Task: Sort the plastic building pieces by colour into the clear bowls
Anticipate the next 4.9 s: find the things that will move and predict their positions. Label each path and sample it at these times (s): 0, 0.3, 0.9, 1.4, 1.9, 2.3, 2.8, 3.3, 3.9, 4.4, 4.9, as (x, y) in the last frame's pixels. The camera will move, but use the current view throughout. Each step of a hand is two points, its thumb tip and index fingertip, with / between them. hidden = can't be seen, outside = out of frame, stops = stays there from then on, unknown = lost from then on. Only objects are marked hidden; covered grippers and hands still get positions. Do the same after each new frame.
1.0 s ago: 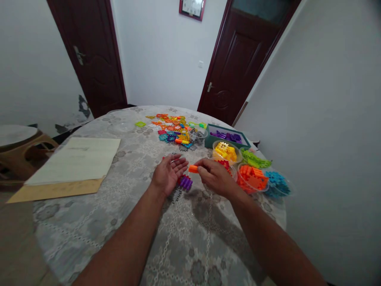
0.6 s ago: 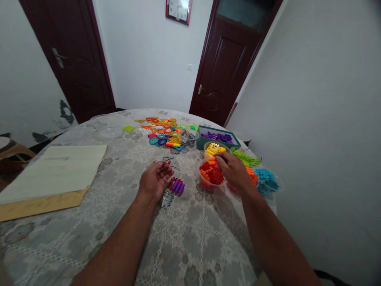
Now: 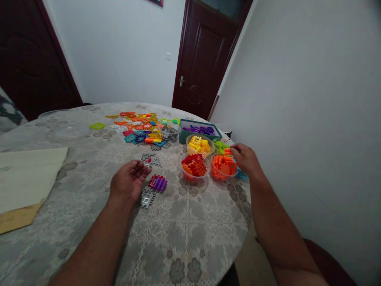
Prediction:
purple ribbed piece: (160, 184) (160, 184) (157, 187) (159, 187) (158, 185) (159, 184) (170, 172) hidden hidden hidden hidden
red toothed frame piece: (154, 181) (154, 181) (154, 181) (154, 181) (154, 181) (153, 181) (153, 181) (155, 174) (143, 165) (135, 177) (135, 177)
grey square piece: (147, 199) (147, 199) (147, 199) (147, 199) (147, 199) (147, 199) (147, 199) (147, 199) (147, 199) (145, 202) (144, 206)
left hand: (138, 165)/(137, 163) (136, 165)/(134, 163) (124, 164)/(121, 161) (145, 177)/(146, 168) (144, 175)/(145, 170) (151, 180)/(152, 182) (152, 179)/(151, 178) (150, 177)/(152, 175) (159, 185)/(154, 179) (156, 193)/(152, 183) (134, 169)/(139, 167)
right hand: (232, 149)/(228, 149) (225, 154)/(223, 153) (158, 195)/(154, 181) (154, 191)/(153, 181) (154, 191)/(151, 179) (154, 188)/(152, 177) (166, 176)/(158, 166) (185, 139)/(181, 136) (197, 155)/(192, 155) (192, 165)/(187, 164) (144, 215)/(138, 203)

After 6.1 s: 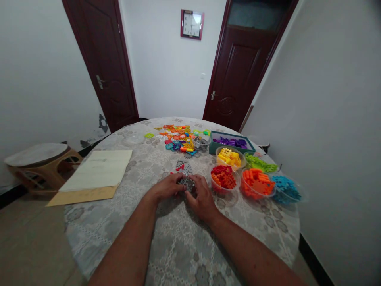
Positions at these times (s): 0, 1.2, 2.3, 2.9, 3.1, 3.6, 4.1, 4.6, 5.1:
grey square piece: (188, 184) (204, 138) hidden hidden hidden hidden hidden hidden hidden
grey toothed piece: (186, 169) (186, 169) (183, 175) (185, 174) (185, 174) (194, 153) hidden hidden hidden
left hand: (189, 189)/(190, 183) (166, 164)/(167, 165) (177, 176)/(180, 172) (178, 177)/(182, 176) (178, 177)/(182, 176) (179, 177)/(180, 169) (181, 180)/(181, 174) (175, 179)/(178, 175) (173, 177)/(178, 167)
right hand: (189, 191)/(188, 176) (203, 136)/(203, 136) (187, 178)/(187, 174) (185, 177)/(186, 176) (185, 178)/(185, 169) (196, 155)/(193, 154) unknown

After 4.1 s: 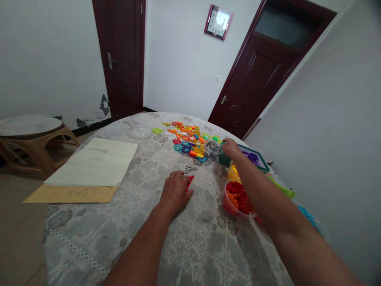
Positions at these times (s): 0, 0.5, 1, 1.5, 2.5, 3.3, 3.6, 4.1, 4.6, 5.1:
red toothed frame piece: (185, 188) (185, 188) (185, 188) (185, 188) (194, 194) (200, 199) (241, 225) (282, 211) (294, 205) hidden
red triangle piece: (190, 180) (190, 180) (190, 180) (190, 180) hidden hidden (197, 205) hidden hidden hidden
left hand: (190, 190)/(189, 182) (183, 187)/(186, 183) (181, 184)/(187, 174) (171, 177)/(174, 167) (176, 179)/(178, 167) (181, 180)/(181, 168) (182, 179)/(182, 169) stops

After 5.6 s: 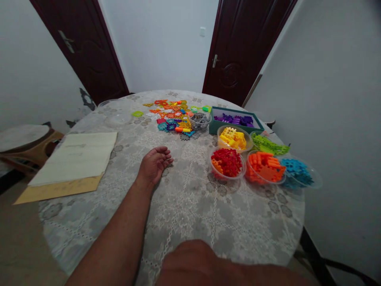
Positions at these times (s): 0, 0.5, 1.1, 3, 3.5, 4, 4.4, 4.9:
yellow ribbed piece: hidden hidden hidden (187, 162) (188, 188) stops
orange ribbed piece: (180, 130) (180, 130) (180, 130) (172, 162) (173, 164) (171, 175) (171, 184) (171, 184)
red gear piece: hidden hidden hidden (188, 152) (199, 178) stops
red square piece: hidden hidden (163, 122) (163, 122) (163, 122) (163, 122) (163, 122) (164, 132)
yellow gear piece: hidden hidden hidden (182, 141) (181, 150) (180, 161) (179, 172) (179, 172)
yellow toothed frame piece: hidden hidden hidden (180, 158) (181, 158) (182, 171) (186, 178) (186, 178)
blue triangle piece: hidden hidden hidden (194, 142) (194, 142) (195, 158) (202, 163) (202, 163)
left hand: (165, 158)/(165, 151) (168, 158)/(167, 151) (157, 142)/(155, 136) (178, 144)/(176, 136) (187, 131)/(186, 128) (185, 152)/(186, 150) (170, 147)/(171, 139) (167, 137)/(166, 132)

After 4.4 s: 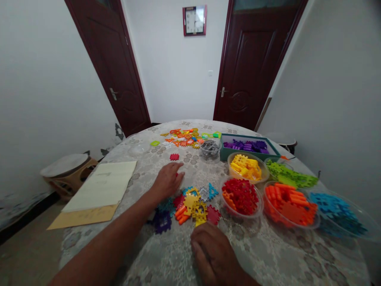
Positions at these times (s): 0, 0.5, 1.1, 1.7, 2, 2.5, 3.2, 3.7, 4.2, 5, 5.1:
yellow ribbed piece: (201, 222) (201, 222) (199, 225) hidden hidden hidden hidden (212, 236) (212, 230) (214, 228) (212, 226)
orange ribbed piece: (182, 214) (182, 214) (182, 214) (199, 228) (199, 233) (200, 219) stops
red square piece: (174, 156) (178, 159) (175, 188) stops
yellow gear piece: (191, 201) (191, 201) (191, 201) (192, 201) (191, 203) (188, 196) (188, 191) stops
purple square piece: (162, 221) (162, 221) (162, 221) (184, 250) (186, 254) hidden hidden hidden (190, 228) hidden hidden
blue square piece: (161, 186) (161, 186) (167, 203) (189, 220) (187, 222) hidden hidden hidden hidden hidden hidden
blue triangle piece: (213, 191) (213, 191) (213, 191) (213, 191) (213, 191) (217, 188) (197, 200) (201, 195) stops
grey gear piece: (204, 194) (204, 194) (204, 194) (204, 194) (204, 194) hidden hidden (208, 208) (211, 200) stops
left hand: (183, 174)/(184, 166) (181, 163)/(180, 158) (164, 195)/(167, 186) (190, 212)/(184, 199) (194, 225)/(187, 204) (205, 251)/(194, 206) (200, 242)/(193, 207) (199, 232)/(193, 204) (199, 230)/(194, 204) (198, 229)/(195, 205) (198, 227)/(195, 204)
right hand: (197, 247)/(191, 250) (201, 234)/(196, 211) (202, 233)/(197, 211) (200, 233)/(197, 211) (203, 229)/(198, 208) (197, 198)/(197, 195) (196, 203)/(194, 198) (205, 202)/(199, 199) (213, 237)/(210, 228) (214, 235)/(210, 222) (214, 233)/(210, 225)

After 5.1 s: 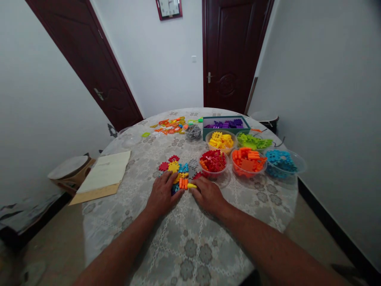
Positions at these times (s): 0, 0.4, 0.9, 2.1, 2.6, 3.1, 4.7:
yellow ribbed piece: (192, 186) (192, 185) (195, 178) hidden hidden hidden hidden
red gear piece: (198, 176) (198, 176) hidden (192, 189) (208, 161) hidden hidden
yellow toothed frame piece: (182, 176) (182, 176) (182, 176) (174, 175) (174, 174) (173, 173) (181, 182)
left hand: (182, 189)/(179, 174) (181, 189)/(178, 175) (181, 188)/(178, 174) (170, 183)/(171, 174) (171, 181)/(170, 171) (172, 181)/(168, 166) (175, 175)/(176, 171)
right hand: (192, 190)/(191, 186) (192, 189)/(191, 188) (199, 181)/(193, 173) (193, 191)/(191, 190) (203, 168)/(200, 159) (219, 163)/(218, 157) (184, 184)/(180, 183)

